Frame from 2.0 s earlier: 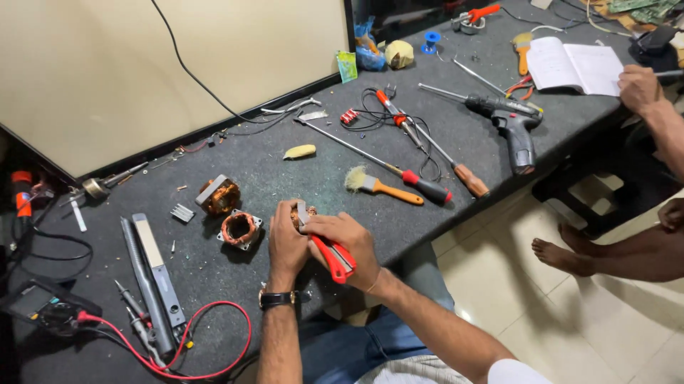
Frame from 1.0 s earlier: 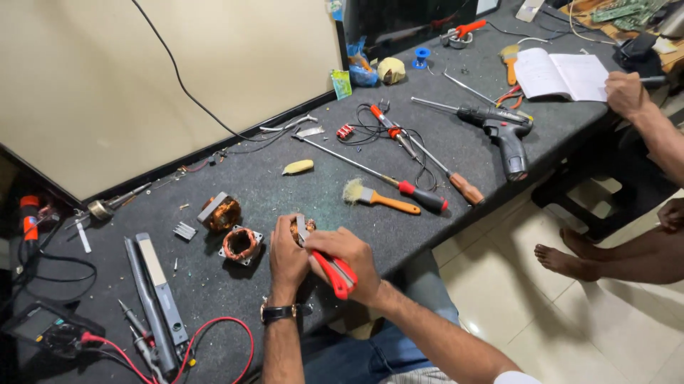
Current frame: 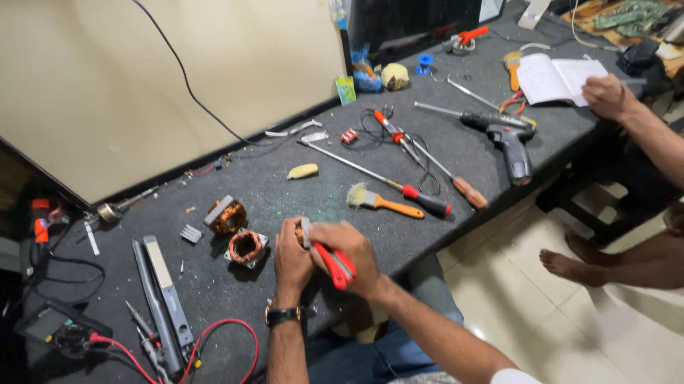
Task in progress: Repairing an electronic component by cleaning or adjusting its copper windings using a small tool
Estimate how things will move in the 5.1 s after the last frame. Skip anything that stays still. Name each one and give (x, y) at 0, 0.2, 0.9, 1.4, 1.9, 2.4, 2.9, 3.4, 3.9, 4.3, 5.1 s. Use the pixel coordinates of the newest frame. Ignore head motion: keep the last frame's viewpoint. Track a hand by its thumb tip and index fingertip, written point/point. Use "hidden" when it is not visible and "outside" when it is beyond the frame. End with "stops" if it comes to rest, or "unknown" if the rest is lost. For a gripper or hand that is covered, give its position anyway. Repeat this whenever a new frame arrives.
right hand: (310, 250)/(306, 238) (307, 258)/(303, 247) (306, 261)/(300, 250) (303, 264)/(295, 254) (301, 253)/(293, 244) (305, 258)/(301, 250) (305, 254)/(301, 244) (309, 259)/(303, 249) (307, 255)/(302, 244) (309, 262)/(302, 253) (306, 251)/(301, 242)

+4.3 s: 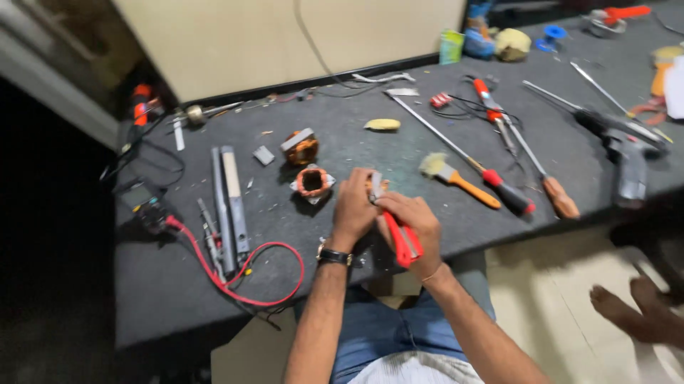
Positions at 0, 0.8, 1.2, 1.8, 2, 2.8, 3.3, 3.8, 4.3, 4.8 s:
red utility knife: (400, 237) (402, 222) (403, 238) (403, 238) (402, 223) (406, 240) (399, 223) (398, 234) (397, 228) (399, 221)
right hand: (378, 215)/(376, 204) (378, 204)/(377, 193) (381, 212)/(381, 200) (382, 214)/(381, 202) (383, 200)/(381, 190) (385, 216)/(384, 203) (375, 204)/(374, 192) (374, 213)/(370, 201) (373, 210)/(370, 198) (375, 203)/(373, 192)

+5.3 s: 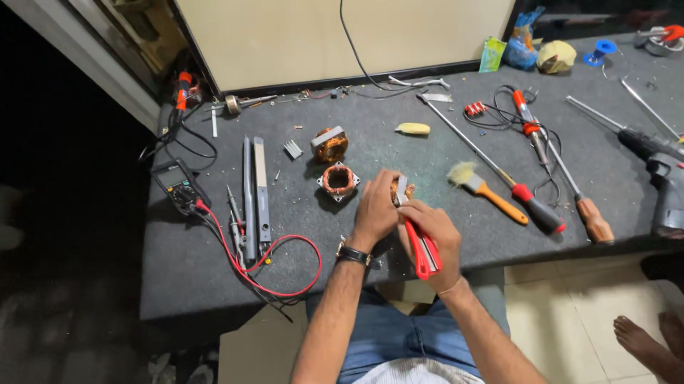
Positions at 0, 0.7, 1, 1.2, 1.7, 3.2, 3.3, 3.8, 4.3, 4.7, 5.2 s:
red utility knife: (421, 249) (422, 242) (423, 245) (423, 230) (428, 230) (426, 249) (428, 245) (424, 242) (430, 238) (430, 230) (433, 246)
right hand: (398, 224)/(396, 213) (398, 219)/(397, 207) (399, 222)/(398, 210) (401, 209)/(400, 197) (403, 208)/(403, 197) (398, 226)/(396, 214) (400, 223)/(397, 211) (399, 219)/(399, 207) (409, 214)/(409, 200) (409, 207)/(409, 195) (410, 223)/(408, 210)

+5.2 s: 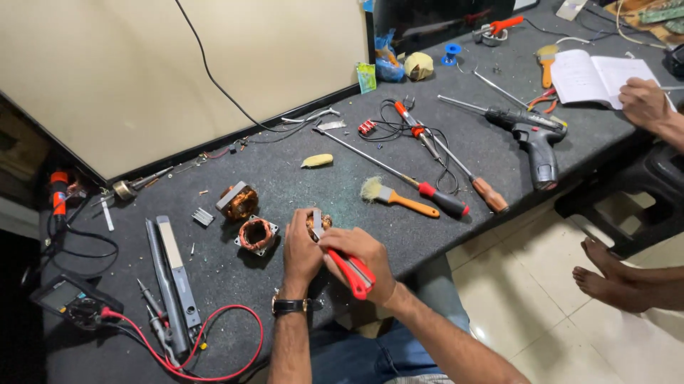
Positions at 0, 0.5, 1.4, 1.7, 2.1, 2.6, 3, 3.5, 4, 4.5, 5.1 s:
red utility knife: (351, 272) (346, 258) (348, 254) (347, 256) (346, 260) (352, 267) (348, 255) (350, 269) (350, 255) (351, 271) (351, 271)
right hand: (323, 257)/(317, 245) (324, 243)/(316, 230) (323, 241)/(318, 227) (323, 245)/(317, 232) (322, 245)/(315, 231) (327, 250)/(320, 237) (325, 239)/(320, 228) (323, 252)/(319, 239) (326, 239)/(321, 228) (324, 253)/(319, 241) (323, 254)/(318, 242)

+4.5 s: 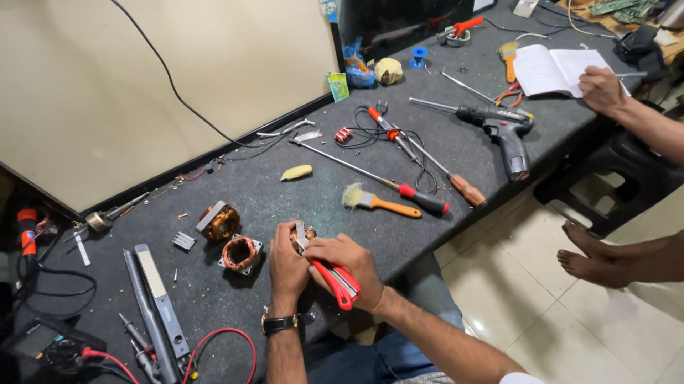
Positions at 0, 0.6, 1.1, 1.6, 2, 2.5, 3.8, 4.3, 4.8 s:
red utility knife: (336, 283) (336, 282) (333, 270) (336, 278) (338, 286) (329, 268) (332, 275) (339, 284) (332, 277)

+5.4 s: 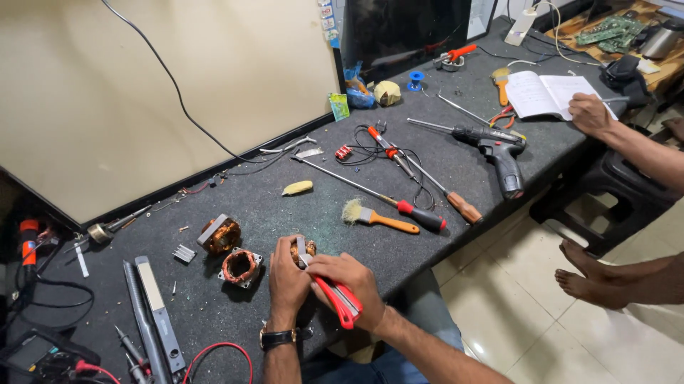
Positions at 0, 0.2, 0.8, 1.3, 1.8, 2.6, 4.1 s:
red utility knife: (338, 301) (331, 295) (331, 290) (338, 303) (332, 291) (334, 301) (541, 115)
left hand: (308, 262)/(301, 243) (309, 257)/(302, 242) (311, 256)/(302, 242) (313, 260)/(303, 242) (311, 256)/(302, 240) (309, 260)/(303, 241) (323, 255)/(306, 235)
right hand: (310, 284)/(306, 271) (306, 279)/(302, 268) (305, 274)/(303, 264) (312, 285)/(308, 273) (309, 275)/(305, 263) (309, 285)/(306, 271) (530, 111)/(538, 100)

